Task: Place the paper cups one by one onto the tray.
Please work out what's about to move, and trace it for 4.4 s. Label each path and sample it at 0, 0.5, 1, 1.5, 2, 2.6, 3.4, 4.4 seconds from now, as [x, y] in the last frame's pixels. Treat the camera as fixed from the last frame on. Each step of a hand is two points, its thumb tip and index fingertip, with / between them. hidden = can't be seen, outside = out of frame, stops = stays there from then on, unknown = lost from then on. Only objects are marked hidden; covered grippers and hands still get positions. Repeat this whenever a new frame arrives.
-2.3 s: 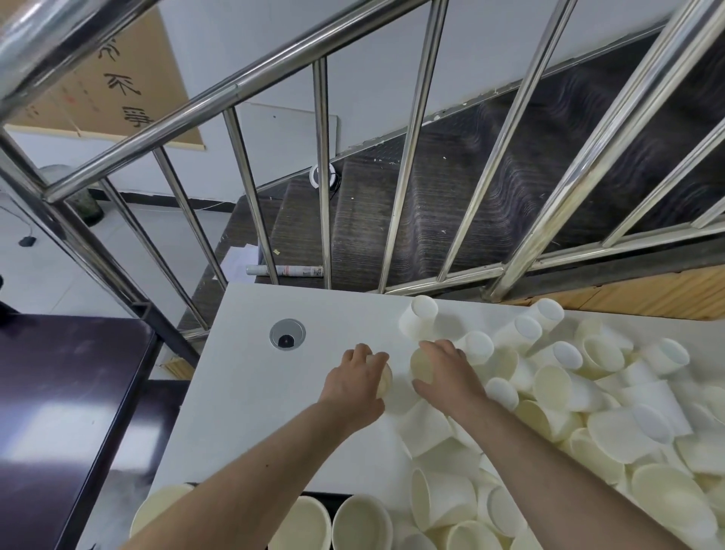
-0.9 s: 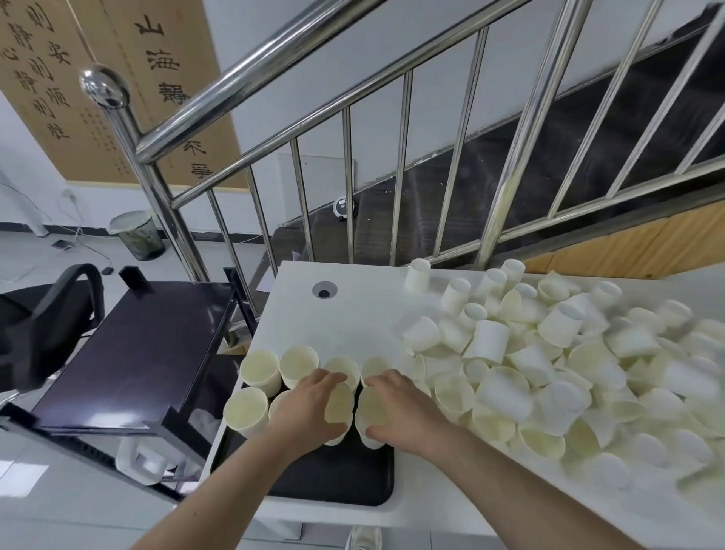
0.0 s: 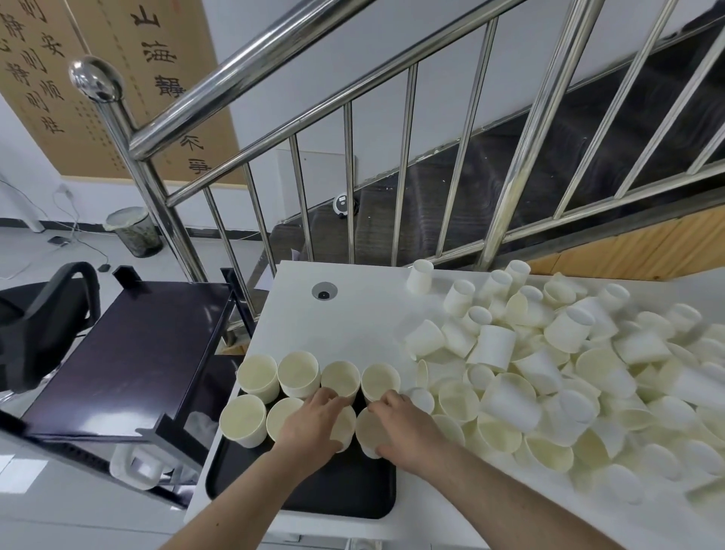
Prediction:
white paper cup: [425, 339] [425, 339] [425, 339] [427, 339] [416, 329] [395, 332] [394, 331] [383, 328]
white paper cup: [458, 338] [458, 338] [458, 338] [458, 338] [458, 338] [449, 340] [430, 334] [424, 334]
left hand: [341, 438]/[353, 392] [394, 366]/[396, 335] [429, 340]/[420, 322] [427, 343]/[420, 316] [421, 341]/[411, 301] [396, 338]/[401, 304] [398, 336]/[399, 300] [390, 336]/[390, 293]
right hand: [382, 444]/[371, 407] [427, 375]/[426, 346] [460, 345]/[449, 327] [457, 335]/[450, 326] [439, 331]/[428, 335] [452, 331]/[445, 317] [434, 334]/[441, 320] [421, 346]/[416, 301]

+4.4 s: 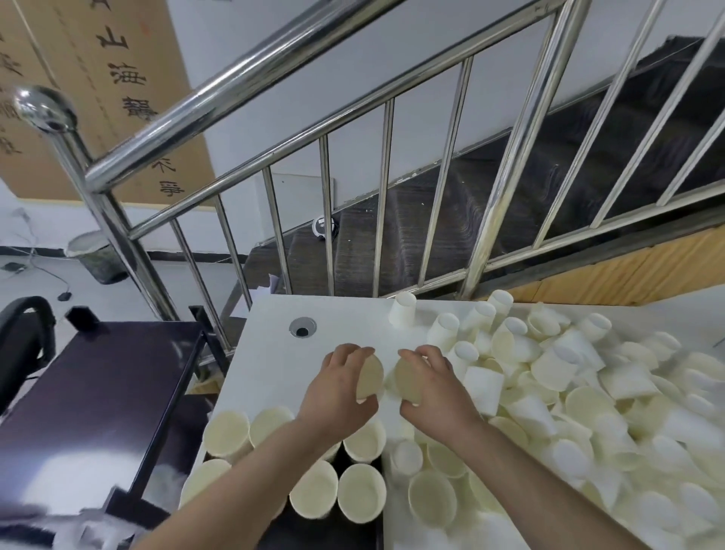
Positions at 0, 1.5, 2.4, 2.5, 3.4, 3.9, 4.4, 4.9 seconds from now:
white paper cup: [365, 378] [224, 483] [224, 483] [208, 483] stops
white paper cup: [409, 380] [262, 487] [265, 489] [258, 486] stops
white paper cup: [483, 390] [483, 390] [483, 390] [483, 390] [483, 390] [482, 382] [487, 382] [480, 359]
white paper cup: [529, 415] [529, 415] [529, 415] [529, 415] [529, 415] [523, 399] [514, 405] [517, 373]
left hand: [373, 390]/[372, 341] [212, 506]/[219, 440] [238, 481]/[245, 436] [261, 481]/[268, 434] [481, 465]/[475, 426] [498, 384]/[463, 352] [505, 389]/[469, 360] [491, 382]/[474, 341]
right hand: [407, 399]/[399, 348] [232, 513]/[250, 446] [264, 503]/[276, 439] [283, 504]/[294, 440] [535, 458]/[542, 409] [518, 411]/[529, 367] [511, 414]/[517, 376] [532, 391]/[530, 343]

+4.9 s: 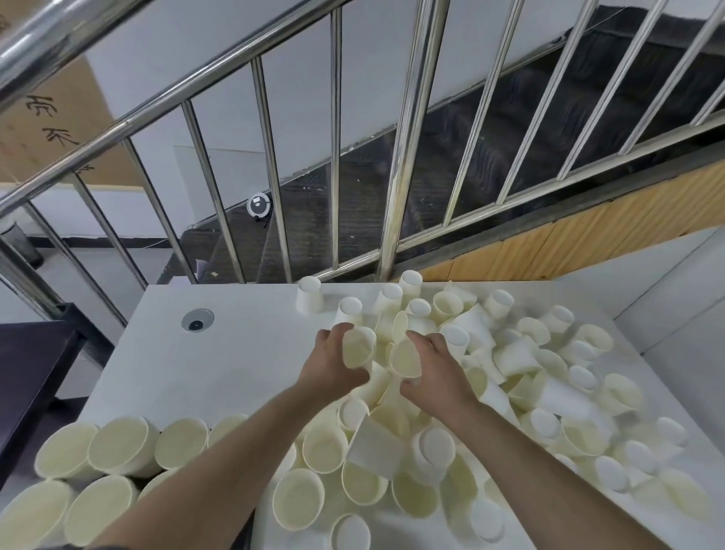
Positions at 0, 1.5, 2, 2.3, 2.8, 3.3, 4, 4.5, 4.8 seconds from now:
white paper cup: [357, 348] [174, 498] [176, 501] [172, 504] [165, 505] stops
white paper cup: [407, 357] [228, 491] [232, 491] stops
left hand: [363, 373]/[352, 330] [160, 524]/[181, 448] [164, 522]/[188, 459] [186, 509]/[194, 459] [300, 444]/[298, 402] [310, 332]/[308, 310] [314, 294]/[319, 272] [310, 284]/[307, 276] [310, 326]/[304, 290]
right hand: [405, 379]/[410, 328] [205, 529]/[209, 457] [211, 527]/[215, 463] [219, 515]/[227, 453] [352, 426]/[355, 379] [337, 356]/[343, 326] [325, 312]/[331, 290] [335, 291]/[329, 294] [320, 311]/[321, 321]

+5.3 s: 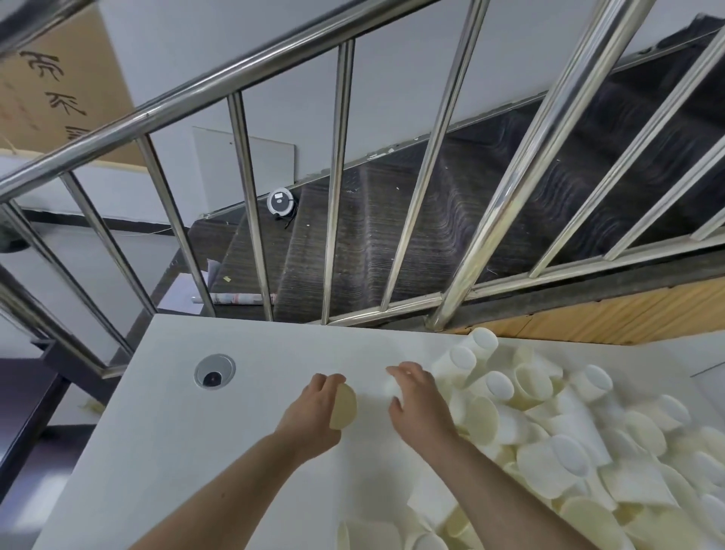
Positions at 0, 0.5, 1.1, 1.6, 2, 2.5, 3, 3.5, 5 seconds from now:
white paper cup: [339, 406] [340, 405] [339, 410] [338, 413] [329, 409] [309, 473] outside outside outside
white paper cup: [398, 388] [397, 380] [382, 384] [380, 411] [375, 409] [384, 446] outside outside outside
left hand: [336, 426]/[343, 375] [369, 409]/[351, 350] [391, 402]/[386, 348] [341, 434]/[348, 379] [327, 429]/[336, 376] [316, 489]/[319, 410] outside outside outside
right hand: [397, 393]/[386, 362] [401, 370]/[404, 350] [389, 367]/[387, 368] [395, 405]/[389, 387] [363, 430]/[363, 384] [373, 489]/[368, 417] outside outside outside

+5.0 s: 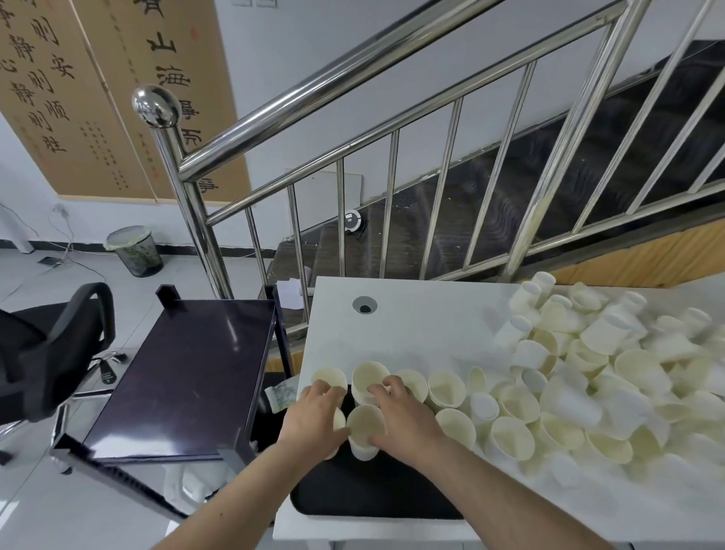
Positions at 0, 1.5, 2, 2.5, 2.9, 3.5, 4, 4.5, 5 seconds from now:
white paper cup: [513, 332] [513, 332] [519, 328] [518, 312] [503, 326] [487, 341] [488, 342] [492, 339] [499, 328]
white paper cup: [529, 356] [529, 356] [529, 356] [529, 356] [529, 356] [528, 355] [519, 338] [517, 338] [543, 323]
left hand: [353, 422]/[347, 384] [535, 335]/[522, 316] [529, 326]/[523, 308] [521, 310]/[505, 299] [512, 334]/[498, 300] [491, 349]/[486, 317] [497, 349]/[487, 315] [501, 341]/[495, 313] [510, 335]/[503, 298]
right hand: [374, 432]/[371, 383] [561, 344]/[558, 323] [562, 331]/[549, 316] [544, 306]/[534, 310] [528, 323]/[511, 320] [532, 342]/[535, 347] [531, 343]/[521, 332] [520, 344]/[508, 316] [543, 333]/[535, 299]

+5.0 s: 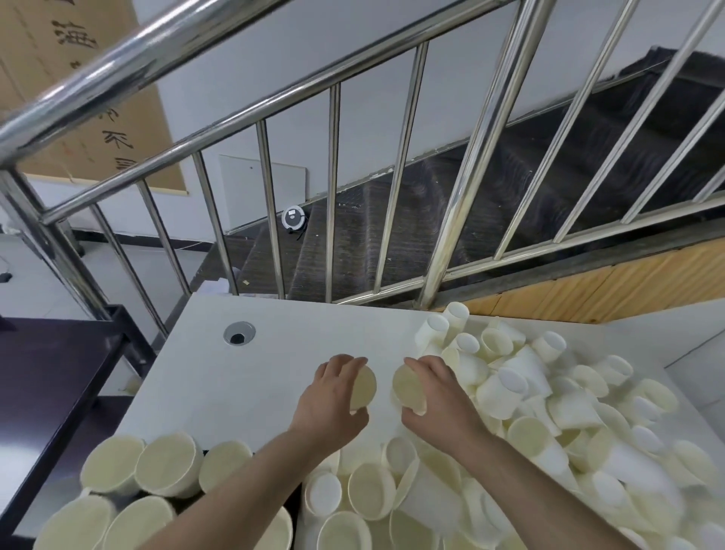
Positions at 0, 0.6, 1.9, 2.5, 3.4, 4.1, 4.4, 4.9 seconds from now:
white paper cup: [359, 387] [248, 496] [218, 533] [199, 524] [199, 524] hidden hidden hidden
white paper cup: [409, 387] [341, 498] [260, 538] [272, 530] stops
white paper cup: [428, 494] [428, 494] [428, 494] [428, 494] [431, 505] [371, 412] [360, 402] [358, 403]
white paper cup: [490, 512] [490, 512] [490, 512] [490, 512] [487, 503] [471, 473] [443, 431] [431, 409]
left hand: [361, 402]/[363, 351] [254, 529]/[253, 446] outside/[230, 492] [281, 533]/[294, 475] [403, 510]/[433, 444] [384, 424]/[367, 365] [362, 417]/[354, 375] [392, 427]/[378, 364]
right hand: [404, 402]/[405, 353] [332, 523]/[333, 442] outside/[262, 496] [334, 539]/[338, 470] [457, 517]/[465, 444] [467, 474]/[467, 429] [443, 431]/[447, 392] [442, 398]/[448, 389]

